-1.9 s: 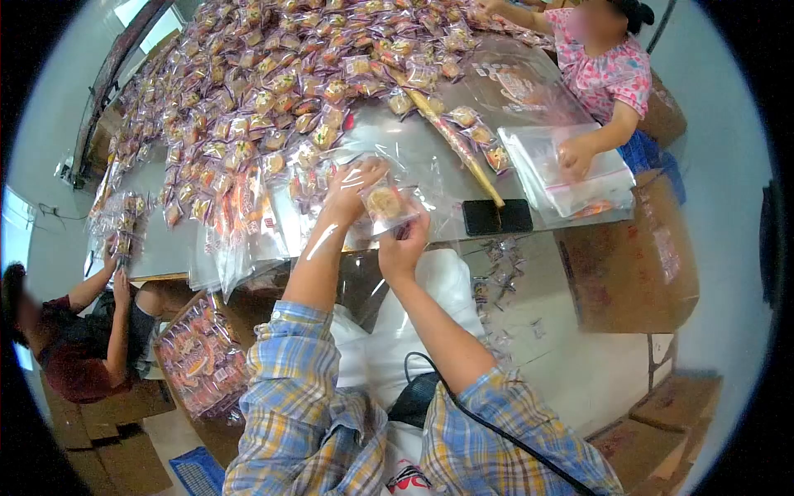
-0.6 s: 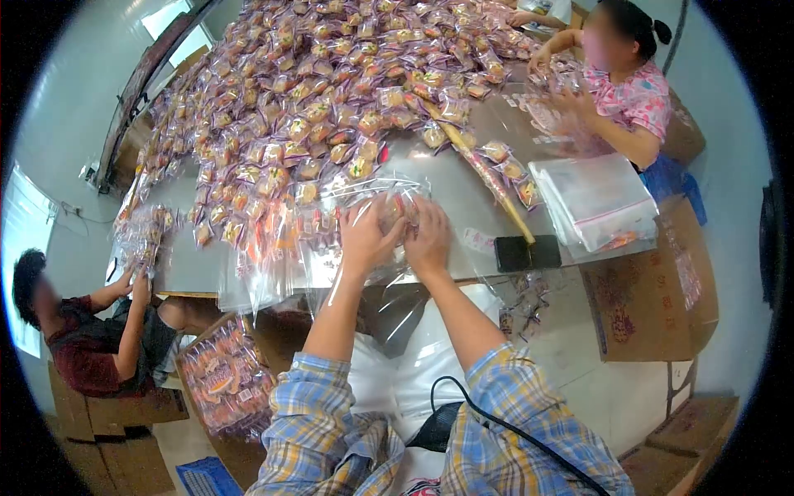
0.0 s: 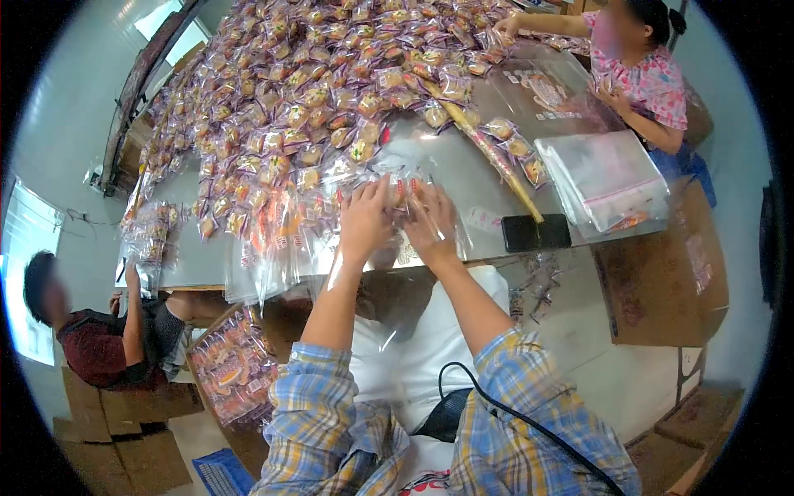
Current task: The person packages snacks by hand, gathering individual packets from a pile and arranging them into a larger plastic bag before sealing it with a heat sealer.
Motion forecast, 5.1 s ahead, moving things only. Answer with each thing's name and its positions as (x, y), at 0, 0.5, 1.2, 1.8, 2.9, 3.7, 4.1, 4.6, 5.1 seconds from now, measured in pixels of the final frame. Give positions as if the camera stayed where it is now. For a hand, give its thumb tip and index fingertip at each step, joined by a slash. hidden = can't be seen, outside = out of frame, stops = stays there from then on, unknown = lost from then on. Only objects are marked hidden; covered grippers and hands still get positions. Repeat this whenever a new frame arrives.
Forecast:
left hand: (389, 217)/(385, 175) (376, 209)/(384, 175) (404, 207)/(409, 174) (420, 209)/(419, 177) (410, 213)/(404, 180) (382, 226)/(381, 195) (364, 234)/(362, 201) (360, 229)/(351, 198) (356, 212)/(350, 189)
right hand: (408, 216)/(406, 186) (423, 213)/(406, 192) (424, 206)/(431, 182) (422, 215)/(433, 185) (474, 243)/(473, 228) (484, 255)/(488, 250) (408, 367)/(396, 346) (379, 218)/(370, 200) (380, 214)/(372, 195)

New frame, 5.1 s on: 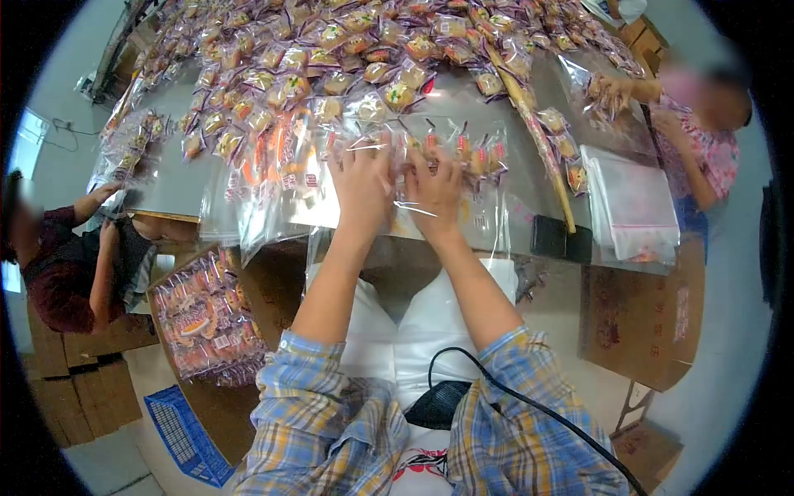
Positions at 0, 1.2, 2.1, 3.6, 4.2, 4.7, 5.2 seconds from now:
left hand: (386, 165)/(386, 136) (405, 168)/(406, 137) (392, 168)/(392, 134) (358, 137)/(329, 143) (399, 170)/(386, 134) (411, 163)/(407, 131) (424, 172)/(429, 147)
right hand: (411, 173)/(409, 149) (428, 170)/(426, 149) (426, 169)/(430, 145) (427, 170)/(425, 153) (428, 174)/(436, 140) (433, 176)/(438, 154) (451, 179)/(463, 149)

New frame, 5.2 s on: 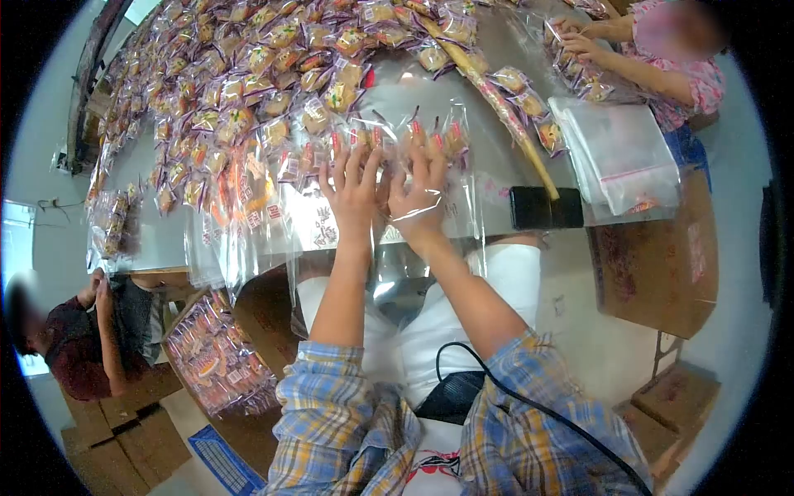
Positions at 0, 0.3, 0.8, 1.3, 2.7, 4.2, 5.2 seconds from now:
left hand: (379, 173)/(375, 147) (385, 182)/(377, 151) (380, 177)/(376, 146) (395, 170)/(392, 137) (372, 180)/(369, 156) (361, 174)/(352, 150) (388, 186)/(384, 151)
right hand: (405, 175)/(409, 140) (401, 180)/(426, 139) (422, 167)/(455, 131) (403, 177)/(430, 137) (388, 196)/(377, 165) (390, 196)/(380, 151) (397, 196)/(396, 148)

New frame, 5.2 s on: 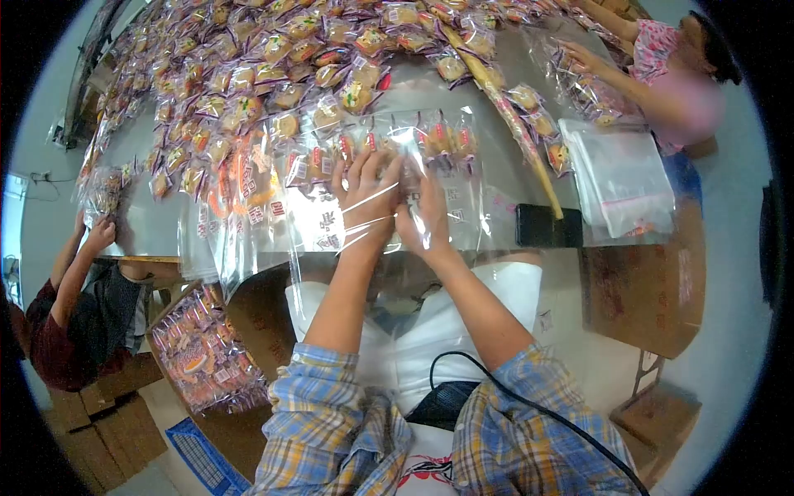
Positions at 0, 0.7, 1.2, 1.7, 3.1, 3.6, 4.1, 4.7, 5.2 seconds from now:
large clear printed plastic bag: (387, 205) (381, 211) (372, 200) (377, 201) (371, 202) (382, 202) stops
purple-edged wrapped snack packet: (361, 87) (361, 87) (359, 92) (361, 96) (376, 53) (509, 158) (496, 160) (488, 168) (566, 208)
right hand: (407, 203)/(412, 155) (318, 101)/(310, 74) (353, 111)/(363, 63) (364, 83)/(368, 70) (368, 74)/(362, 34) (494, 181)/(498, 143) (474, 179)/(507, 147) (471, 179)/(479, 168) (579, 220)/(557, 174)

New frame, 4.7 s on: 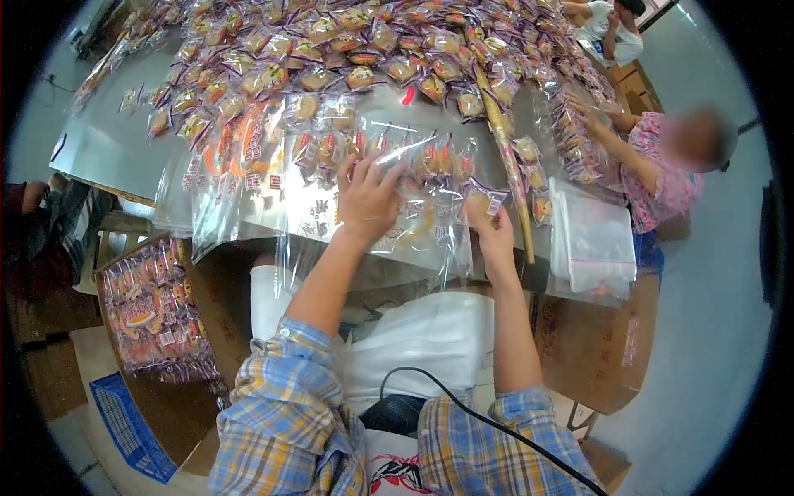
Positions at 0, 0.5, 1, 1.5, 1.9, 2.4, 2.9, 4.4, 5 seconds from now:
large clear printed plastic bag: (378, 211) (377, 212) (379, 215) (386, 219) (388, 215) (390, 200) (391, 193) (382, 187) (383, 181)
purple-edged wrapped snack packet: (481, 202) (548, 250) (403, 270) (421, 185) (423, 183) (429, 169) (434, 157) (412, 145) hidden
left hand: (393, 192)/(401, 165) (394, 194)/(402, 163) (404, 186)/(401, 161) (390, 192)/(400, 156) (403, 183)/(397, 150) (404, 166)/(394, 136) (390, 157)/(391, 135) (378, 158)/(374, 129) (387, 148)/(388, 132)
right hand: (466, 207)/(474, 200) (563, 260)/(548, 220) (395, 275)/(406, 246) (426, 179)/(435, 161) (439, 163)/(445, 148) (415, 164)/(442, 138) (423, 154)/(451, 141) (399, 133)/(410, 127) (395, 137)/(411, 111)

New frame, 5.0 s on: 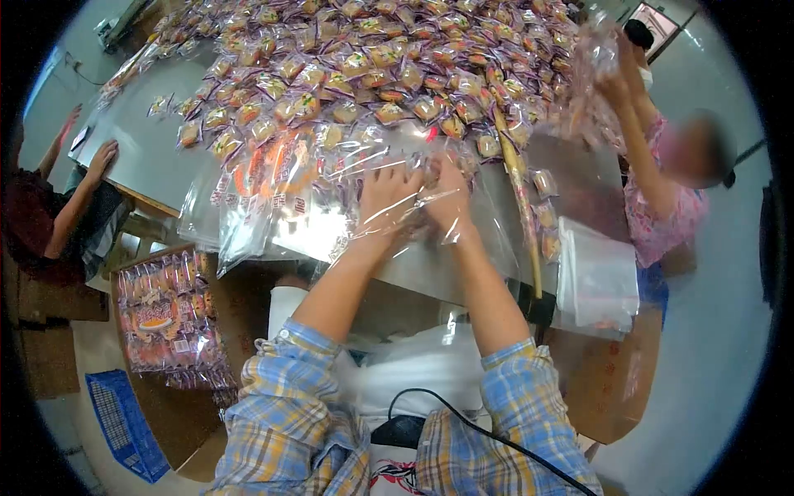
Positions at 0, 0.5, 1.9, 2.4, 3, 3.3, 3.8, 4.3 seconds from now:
large clear printed plastic bag: (407, 217) (406, 213) (382, 210) (380, 209) (386, 207) (387, 208) (388, 206) (399, 246)
left hand: (413, 186)/(414, 171) (413, 200)/(418, 165) (390, 171)/(397, 150) (395, 171)/(402, 142) (396, 166)/(401, 152) (389, 176)/(399, 141) (388, 175)/(389, 141) (396, 219)/(404, 180)
right hand: (421, 176)/(436, 152) (439, 194)/(437, 156) (426, 178)/(417, 148) (417, 172)/(418, 146) (412, 168)/(422, 147) (411, 177)/(423, 144) (418, 174)/(428, 143) (414, 213)/(418, 177)

